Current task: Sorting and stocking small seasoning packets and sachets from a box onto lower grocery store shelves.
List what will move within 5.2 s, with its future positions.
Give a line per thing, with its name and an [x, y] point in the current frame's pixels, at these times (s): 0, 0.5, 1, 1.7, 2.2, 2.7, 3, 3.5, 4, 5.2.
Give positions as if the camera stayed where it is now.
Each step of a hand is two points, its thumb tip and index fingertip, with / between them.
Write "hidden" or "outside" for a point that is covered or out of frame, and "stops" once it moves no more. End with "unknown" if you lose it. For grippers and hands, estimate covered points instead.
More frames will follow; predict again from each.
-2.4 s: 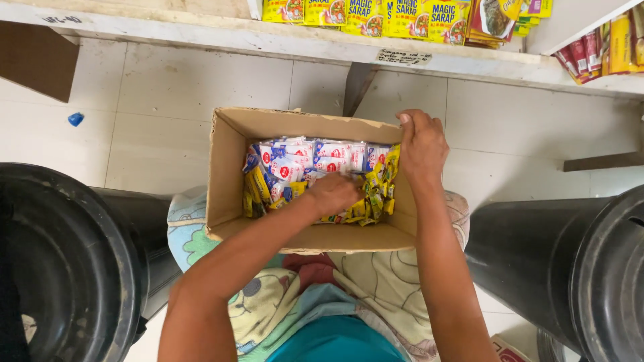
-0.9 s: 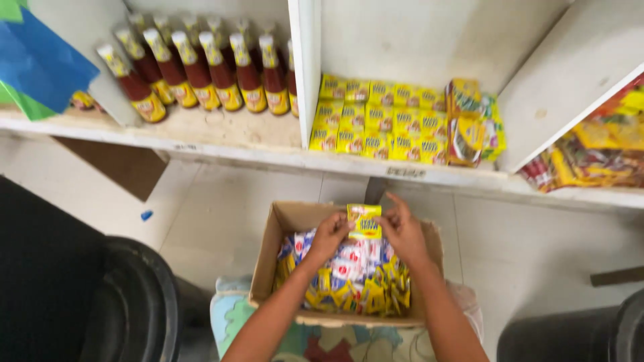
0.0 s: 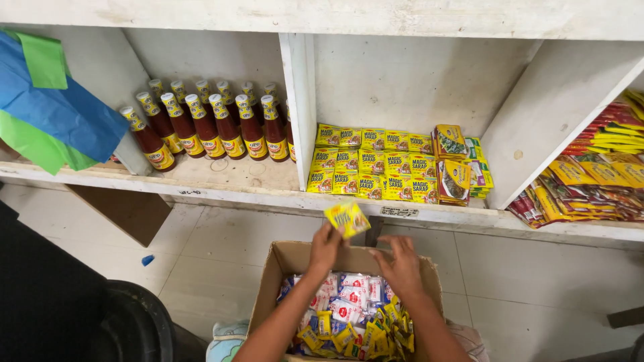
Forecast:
open cardboard box of sachets: [347, 307] [346, 307] [345, 306] [345, 307] [346, 309] [348, 310] [355, 311] [358, 322] [354, 297] [351, 300]
yellow Magic Sarap sachet: [347, 219] [366, 186] [371, 186] stops
left hand: [342, 228]/[344, 229] [356, 190]/[349, 181] [362, 189]/[352, 180] [371, 196]/[377, 188] [370, 195]/[375, 188] [340, 222]/[339, 210] [337, 264]/[341, 253] [362, 321]/[370, 313] [387, 323]/[389, 313] [394, 348]/[404, 322]
right hand: [372, 253]/[378, 242] [377, 261]/[387, 250] [376, 259]/[384, 249] [377, 260]/[384, 250] [377, 261]/[383, 250] [380, 267]/[386, 254] [383, 270]/[391, 263] [390, 277]/[393, 273] [395, 245]/[391, 251] [385, 249]/[387, 252]

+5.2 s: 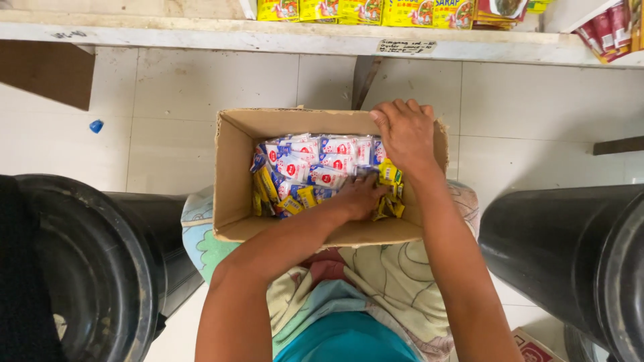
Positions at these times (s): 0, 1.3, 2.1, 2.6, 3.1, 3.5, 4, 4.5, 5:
bunch of small yellow seasoning cube packets: hidden [390, 183] [403, 188] [347, 152] [323, 144] [323, 143] [328, 146] [328, 146] [324, 140]
left hand: [374, 207]/[387, 182] [373, 188]/[390, 181] [395, 192]/[407, 174] [339, 163]/[349, 149] [315, 160]/[321, 143] [316, 159]/[321, 142] [318, 162]/[325, 145] [317, 163]/[324, 146] [316, 157]/[321, 141]
right hand: [374, 112]/[377, 114] [372, 106]/[376, 109] [374, 107]/[377, 110] [380, 120]/[383, 131] [361, 198]/[361, 188] [361, 186]/[360, 182] [352, 207]/[354, 207] [337, 211]/[337, 211] [337, 187]/[337, 182]

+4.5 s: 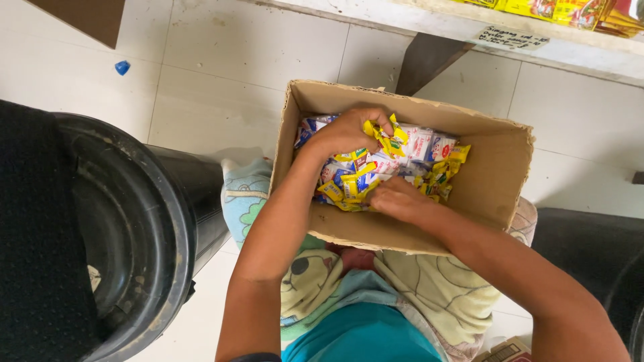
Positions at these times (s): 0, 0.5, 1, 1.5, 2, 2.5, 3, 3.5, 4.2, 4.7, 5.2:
open cardboard box of sachets: [401, 171] [401, 171] [401, 171] [401, 171] [398, 168] [399, 170] [410, 170] stops
bunch of small yellow seasoning cube packets: [387, 136] [385, 128] [383, 130] [383, 126] [431, 184] stops
left hand: [375, 152]/[387, 135] [376, 145]/[384, 129] [374, 147]/[384, 130] [375, 145]/[384, 128] [429, 195]/[437, 176] [413, 167]/[419, 161] [357, 167]/[355, 164] [355, 173]/[355, 170] [354, 196]/[365, 200] [363, 204]/[371, 195] [348, 189]/[359, 193]
right hand: [378, 203]/[377, 204] [387, 179]/[388, 174] [374, 200]/[363, 185] [422, 186]/[422, 171] [483, 98]/[489, 99] [482, 99]/[482, 105] [488, 103]/[483, 114] [488, 104]/[485, 114] [489, 101]/[486, 108] stops

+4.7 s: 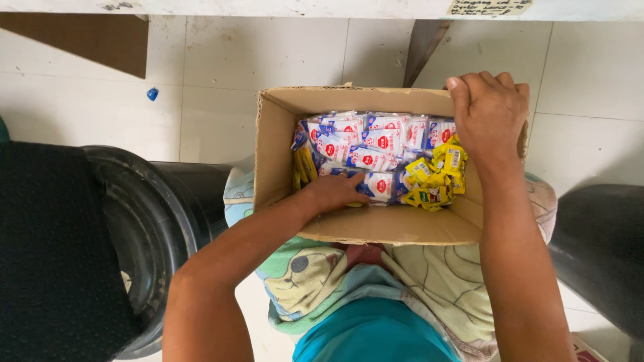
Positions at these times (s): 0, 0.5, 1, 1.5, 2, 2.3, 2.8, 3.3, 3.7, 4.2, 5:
open cardboard box of sachets: [387, 165] [386, 166] [392, 165] [400, 172] [381, 176] [377, 176] [368, 182] [372, 172] [376, 173] [388, 168] [393, 172]
left hand: [359, 203]/[367, 193] [342, 190]/[353, 193] [397, 169]/[415, 145] [277, 137]/[287, 126] [258, 126]/[253, 106] [265, 130]/[264, 114] [272, 132]/[270, 120] [273, 123]/[271, 115] [276, 122]/[274, 115] [274, 119]/[268, 107] [277, 121]/[277, 112]
right hand: [456, 83]/[458, 92] [456, 84]/[459, 94] [464, 93]/[464, 98] [465, 107]/[462, 110] [312, 202]/[307, 196] [298, 196]/[294, 191] [305, 202]/[301, 198] [444, 146]/[439, 136] [433, 153]/[424, 134] [404, 147]/[404, 143] [313, 193]/[312, 189]

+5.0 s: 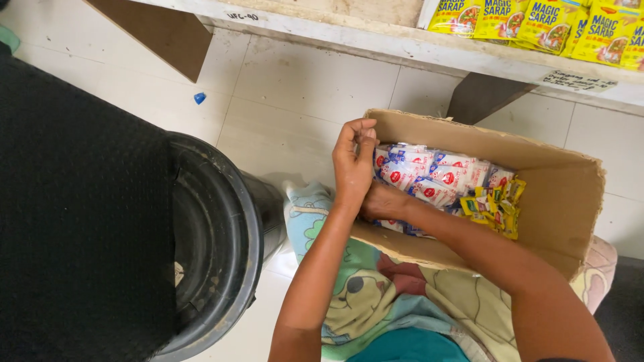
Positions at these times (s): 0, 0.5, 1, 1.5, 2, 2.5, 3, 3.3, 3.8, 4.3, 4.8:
yellow and green mix sachet with maroon back: hidden hidden [421, 175] [419, 171] [395, 173] [370, 176] [355, 182] [345, 192] [340, 204] stops
yellow and orange mix sachet: hidden hidden hidden [431, 141] [409, 147] [427, 161] [424, 176] [415, 186] [418, 194] stops
left hand: [372, 132]/[373, 124] [373, 133]/[373, 126] [379, 137]/[377, 131] [411, 168]/[399, 139] [393, 176]/[378, 163] [362, 181]/[350, 168] [331, 184]/[335, 172] [321, 192]/[329, 178] [319, 198]/[326, 183] stops
right hand: [365, 208]/[365, 204] [377, 198]/[369, 195] [450, 186]/[431, 181] [442, 198]/[430, 185] [429, 175]/[420, 172] [459, 172]/[457, 168] [440, 171]/[443, 175] [432, 183]/[429, 180] [440, 182]/[445, 170] [367, 163]/[362, 159] [361, 168]/[360, 166]

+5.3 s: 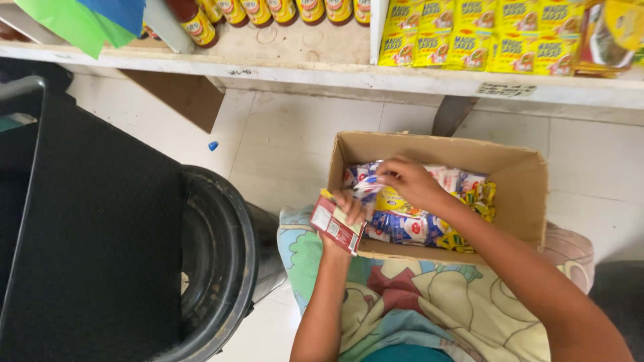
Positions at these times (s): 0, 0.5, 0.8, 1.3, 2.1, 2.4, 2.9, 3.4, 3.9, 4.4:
yellow and green mix sachet with maroon back: [337, 223] [375, 225] [368, 219] [368, 225] [357, 219] [338, 219] [336, 225] stops
strip of white and blue seasoning sachets: [368, 187] [390, 186] [390, 178] [397, 199] [414, 210] [419, 207] [377, 183] stops
left hand: [321, 197]/[334, 201] [374, 194]/[365, 182] [369, 190]/[370, 190] [376, 191]/[382, 195] [355, 187]/[361, 181] [322, 191]/[330, 185] [317, 194]/[327, 188] stops
right hand: [380, 182]/[379, 178] [408, 181]/[405, 178] [425, 167]/[418, 162] [397, 216]/[393, 167] [412, 203]/[408, 201] [419, 194]/[413, 191] [383, 171]/[375, 165] [402, 190]/[404, 185] [410, 196]/[404, 173] [418, 184]/[413, 177]

